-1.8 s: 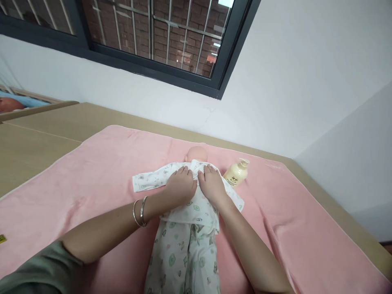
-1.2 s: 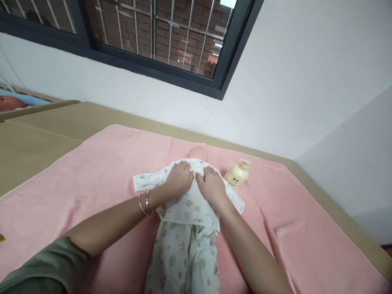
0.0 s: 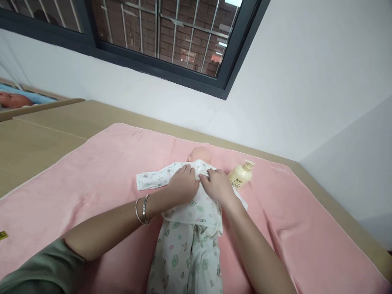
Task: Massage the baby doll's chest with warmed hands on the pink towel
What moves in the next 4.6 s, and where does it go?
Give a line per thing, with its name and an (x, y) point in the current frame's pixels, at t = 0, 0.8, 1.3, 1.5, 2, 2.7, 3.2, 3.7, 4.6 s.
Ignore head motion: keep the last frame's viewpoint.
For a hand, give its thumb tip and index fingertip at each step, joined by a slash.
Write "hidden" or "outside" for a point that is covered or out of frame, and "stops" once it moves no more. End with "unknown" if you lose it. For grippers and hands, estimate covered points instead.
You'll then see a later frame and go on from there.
left hand: (197, 179)/(197, 173) (195, 173)/(194, 167) (196, 172)/(198, 165) (196, 170)/(197, 166) (195, 171)/(197, 164) stops
right hand: (202, 174)/(206, 176) (201, 172)/(204, 167) (196, 174)/(204, 166) (195, 175)/(204, 166) (198, 172)/(205, 165) (195, 173)/(205, 164) (197, 173)/(205, 165) (200, 173)/(204, 165) (197, 180)/(197, 167)

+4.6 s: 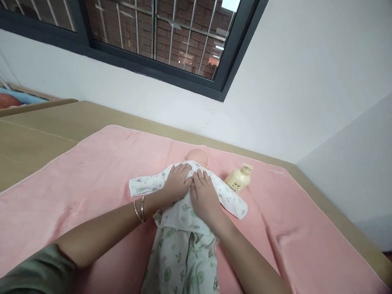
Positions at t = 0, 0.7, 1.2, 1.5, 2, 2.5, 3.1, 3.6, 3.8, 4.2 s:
left hand: (189, 176)/(193, 168) (189, 176)/(192, 168) (189, 176)/(192, 168) (189, 176)/(192, 169) (189, 177)/(192, 168) (221, 192)/(224, 182) (233, 150)/(238, 156) (212, 153)/(217, 158) (204, 154)/(210, 157) (201, 158)/(209, 162)
right hand: (193, 184)/(194, 171) (195, 179)/(196, 169) (195, 179)/(196, 167) (198, 177)/(198, 165) (197, 179)/(196, 168) (259, 167)/(254, 152) (240, 163)/(240, 158) (238, 160)/(238, 164) (239, 160)/(239, 164) (234, 157)/(231, 156)

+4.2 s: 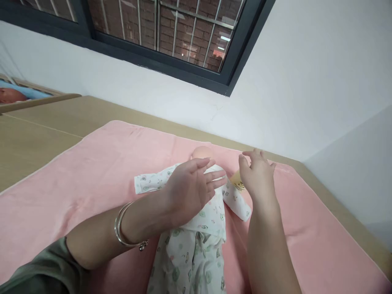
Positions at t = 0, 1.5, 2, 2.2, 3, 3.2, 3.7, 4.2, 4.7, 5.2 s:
left hand: (209, 157)/(216, 160) (140, 165)/(197, 141) (163, 149)/(221, 158) (181, 158)/(227, 156) (193, 162)/(200, 161) (192, 164)/(198, 164) (192, 168)/(198, 165) (192, 169)/(198, 165) (193, 170)/(198, 166) (195, 173)/(198, 165)
right hand: (242, 155)/(238, 154) outside (152, 276)/(172, 209) outside/(121, 273) (196, 189)/(185, 175) (192, 188)/(181, 175) (192, 186)/(192, 171) (200, 178)/(204, 167) (201, 177)/(207, 166) (203, 172)/(207, 162)

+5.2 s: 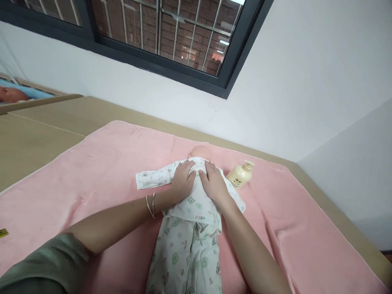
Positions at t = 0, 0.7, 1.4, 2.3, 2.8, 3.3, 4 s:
left hand: (193, 170)/(196, 163) (198, 177)/(198, 168) (200, 182)/(201, 170) (195, 168)/(195, 165) (195, 172)/(197, 168) unknown
right hand: (201, 169)/(205, 160) (203, 170)/(207, 167) (207, 168)/(206, 173) (204, 170)/(204, 164) (201, 180)/(202, 171) (202, 172)/(202, 165) (202, 173)/(201, 165)

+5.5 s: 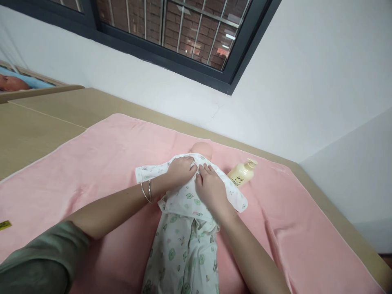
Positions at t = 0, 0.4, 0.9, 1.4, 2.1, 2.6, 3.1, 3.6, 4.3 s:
left hand: (193, 164)/(192, 166) (197, 173)/(195, 171) (198, 174)/(196, 165) (196, 168)/(195, 163) (197, 168)/(196, 162) (197, 169)/(196, 160) (197, 169)/(197, 160) (204, 172)/(207, 153) (238, 143)/(238, 149)
right hand: (199, 173)/(198, 165) (203, 167)/(207, 161) (207, 167)/(203, 168) (203, 171)/(200, 167) (204, 168)/(206, 160) (204, 167)/(202, 159) (205, 168)/(204, 156) (209, 171)/(203, 156) (249, 161)/(249, 152)

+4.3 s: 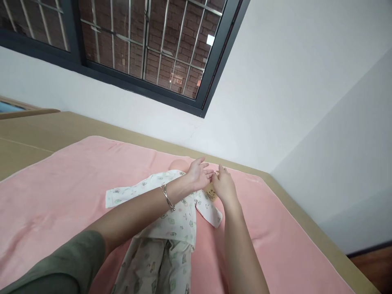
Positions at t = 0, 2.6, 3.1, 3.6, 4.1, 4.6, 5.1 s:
right hand: (217, 173)/(218, 166) outside unknown

